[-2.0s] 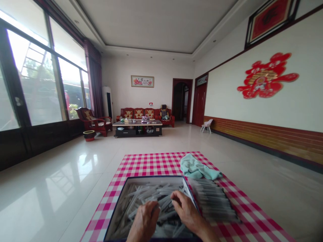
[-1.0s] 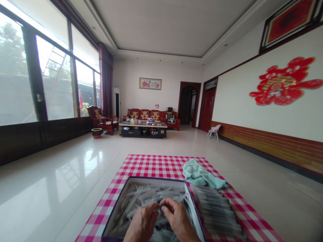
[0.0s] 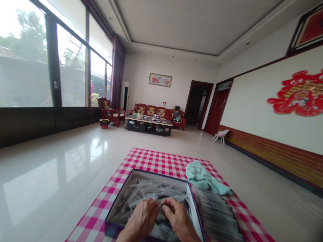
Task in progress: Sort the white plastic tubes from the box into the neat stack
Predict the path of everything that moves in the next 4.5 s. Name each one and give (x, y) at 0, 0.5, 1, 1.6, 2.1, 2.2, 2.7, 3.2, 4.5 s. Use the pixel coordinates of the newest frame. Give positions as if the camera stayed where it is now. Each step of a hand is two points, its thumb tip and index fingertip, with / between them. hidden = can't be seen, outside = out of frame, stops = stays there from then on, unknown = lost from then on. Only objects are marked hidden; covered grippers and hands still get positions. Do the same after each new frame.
white plastic tube: (159, 206) (159, 207) (159, 207) (158, 207) (158, 206) (158, 205) (143, 184) (151, 178) (154, 193)
left hand: (156, 206)/(156, 218) (158, 209)/(157, 222) (157, 209)/(157, 221) (157, 210)/(156, 221) (158, 210)/(158, 221) (158, 211)/(158, 221) (154, 194)/(150, 184) (155, 172)/(157, 172) (159, 189)/(156, 197)
right hand: (164, 207)/(161, 207) (163, 203)/(163, 216) (164, 205)/(163, 213) (164, 205)/(163, 215) (163, 205)/(163, 217) (163, 204)/(163, 217) (181, 191)/(175, 202) (180, 189)/(176, 189) (176, 228)/(168, 227)

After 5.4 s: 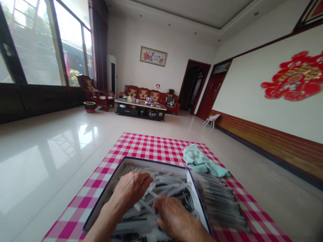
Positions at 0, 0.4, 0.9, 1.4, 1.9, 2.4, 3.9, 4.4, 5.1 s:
white plastic tube: hidden hidden hidden hidden (127, 163) (126, 163) (157, 173) (155, 175) (157, 172)
left hand: (150, 178)/(147, 185) (150, 178)/(145, 187) (147, 178)/(145, 184) (143, 173)/(141, 179) (133, 161)/(134, 161) (133, 160)/(134, 159) (156, 175)/(159, 184) (156, 177)/(148, 189) (151, 176)/(150, 187)
right hand: (164, 222)/(155, 215) (170, 208)/(164, 207) (167, 222)/(160, 218) (173, 198)/(168, 201) (148, 203)/(137, 200) (136, 204)/(130, 207) (165, 168)/(163, 167) (162, 171)/(160, 170) (165, 168)/(163, 167)

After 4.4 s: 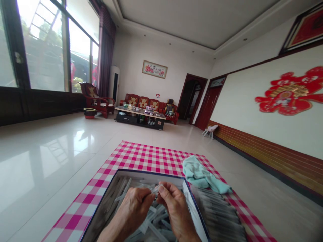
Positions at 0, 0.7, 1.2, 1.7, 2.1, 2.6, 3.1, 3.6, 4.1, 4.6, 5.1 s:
white plastic tube: (154, 191) (155, 187) (195, 174) (222, 225) hidden hidden hidden hidden hidden hidden hidden
left hand: (154, 193)/(145, 208) (149, 192)/(148, 205) (153, 189)/(153, 181) (148, 186)/(150, 182) (137, 179)/(139, 175) (124, 174)/(130, 172) (127, 177)/(133, 175) (138, 188)/(141, 193) (144, 193)/(146, 197) (134, 184)/(139, 182) (130, 195)/(132, 201)
right hand: (161, 186)/(159, 185) (164, 184)/(162, 181) (202, 170)/(199, 167) (231, 232)/(219, 230) (226, 232)/(214, 225) (175, 216)/(167, 219) (124, 223)/(119, 219) (147, 193)/(143, 191) (147, 191)/(145, 190) (142, 219)/(134, 221) (157, 224)/(152, 222)

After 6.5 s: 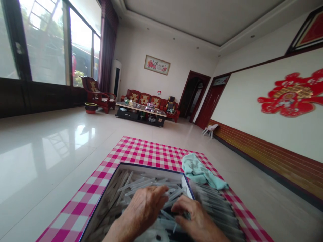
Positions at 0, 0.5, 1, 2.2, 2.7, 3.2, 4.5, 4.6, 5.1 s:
white plastic tube: (186, 214) (187, 207) (189, 179) (167, 207) (165, 210) (162, 213) hidden hidden hidden
left hand: (165, 197)/(169, 197) (159, 196)/(159, 205) (160, 193)/(160, 202) (159, 211)/(158, 224) (160, 213)/(159, 224) unknown
right hand: (178, 217)/(172, 216) (179, 205)/(175, 206) (192, 177)/(194, 172) (178, 203)/(172, 199) (170, 205)/(169, 205) (165, 209)/(162, 213) (197, 223)/(185, 217) (193, 231)/(181, 226) outside

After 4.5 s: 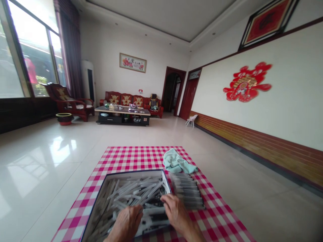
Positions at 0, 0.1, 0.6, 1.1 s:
left hand: (139, 211)/(140, 217) (139, 214)/(140, 219) (138, 209)/(141, 210) (139, 210)/(142, 207)
right hand: (167, 202)/(160, 201) (166, 208)/(158, 208) (150, 222)/(143, 225) (148, 218)/(142, 217)

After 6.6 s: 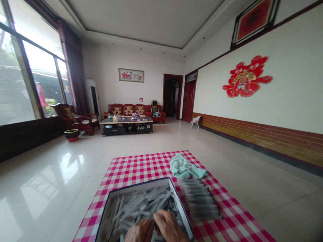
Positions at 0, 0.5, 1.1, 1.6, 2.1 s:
white plastic tube: (152, 218) (152, 220) (148, 216) (133, 209) hidden
right hand: (156, 213)/(158, 228) (155, 215)/(159, 229) (160, 205)/(159, 220) (153, 225)/(149, 234) outside

